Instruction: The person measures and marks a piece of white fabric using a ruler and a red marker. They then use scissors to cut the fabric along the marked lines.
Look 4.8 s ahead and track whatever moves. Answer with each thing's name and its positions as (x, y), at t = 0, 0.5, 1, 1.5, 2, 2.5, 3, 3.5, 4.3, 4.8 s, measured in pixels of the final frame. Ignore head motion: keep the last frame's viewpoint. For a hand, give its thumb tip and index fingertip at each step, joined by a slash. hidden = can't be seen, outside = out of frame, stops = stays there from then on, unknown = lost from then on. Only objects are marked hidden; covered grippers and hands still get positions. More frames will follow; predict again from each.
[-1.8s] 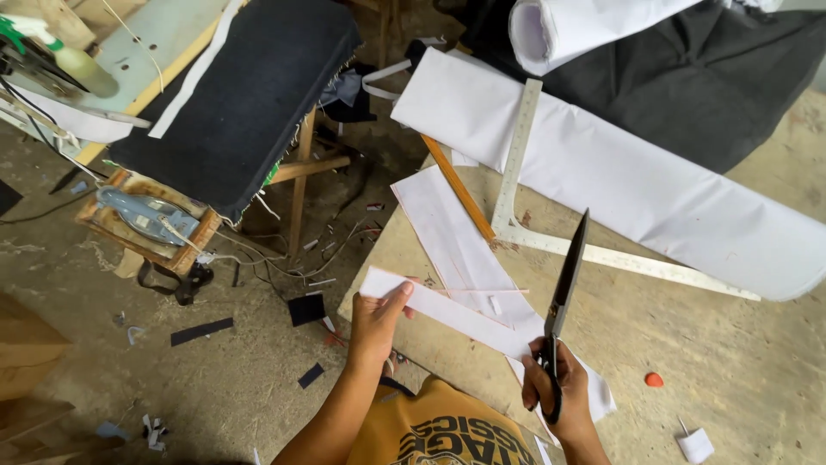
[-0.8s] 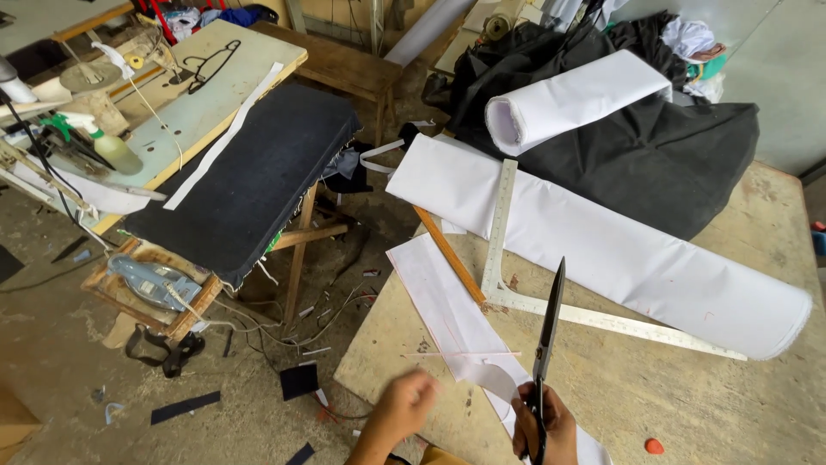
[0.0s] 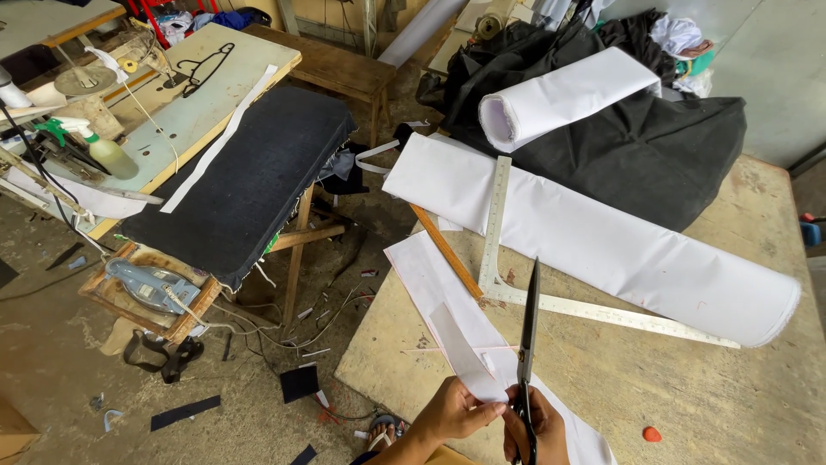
large black-handled scissors: (524, 362) (517, 363) (512, 369) (489, 399) (491, 397) (491, 397) (492, 396) (491, 402) (496, 403) (500, 405)
short white fabric strip: (465, 357) (461, 361) (431, 319) (416, 293) (418, 297) (425, 297) stops
left hand: (502, 406)/(509, 394) (495, 401)/(484, 415) (456, 333)/(459, 329) (448, 296)/(458, 301) (459, 304)/(465, 305) (464, 303)/(471, 309) (465, 303)/(472, 322) (463, 305)/(470, 315) (468, 313)/(465, 340) (472, 321)/(469, 343)
right hand: (498, 402)/(504, 401) (493, 404)/(501, 405) (494, 414)/(498, 410) (476, 446)/(476, 442) (489, 460)/(473, 441) (483, 453)/(478, 438) (481, 453)/(481, 440) (480, 454)/(481, 446) (489, 459)/(486, 448) (497, 464)/(491, 449)

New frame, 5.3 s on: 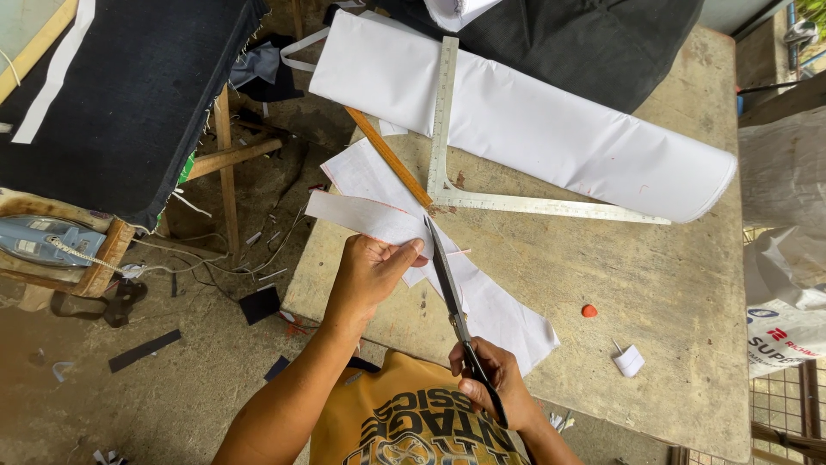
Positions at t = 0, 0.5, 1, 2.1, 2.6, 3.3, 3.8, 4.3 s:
large black-handled scissors: (458, 323) (460, 323) (462, 329) (478, 304) (468, 306) (463, 305) (479, 316) (472, 334)
short white fabric strip: (370, 220) (374, 222) (378, 226) (442, 314) (422, 302) (388, 284) (351, 281) (372, 281)
left hand: (419, 243)/(416, 266) (421, 248)/(415, 271) (421, 258)/(412, 280) (452, 338)/(454, 348) (380, 250)/(387, 241) (369, 240)/(375, 243) (366, 257)/(367, 264) (403, 256)/(397, 270)
right hand: (459, 381)/(450, 362) (458, 379)/(454, 365) (470, 389)/(458, 369) (460, 346)/(467, 342) (458, 352)/(464, 345) (454, 347)/(457, 342) (470, 365)/(476, 352) (469, 384)/(470, 377)

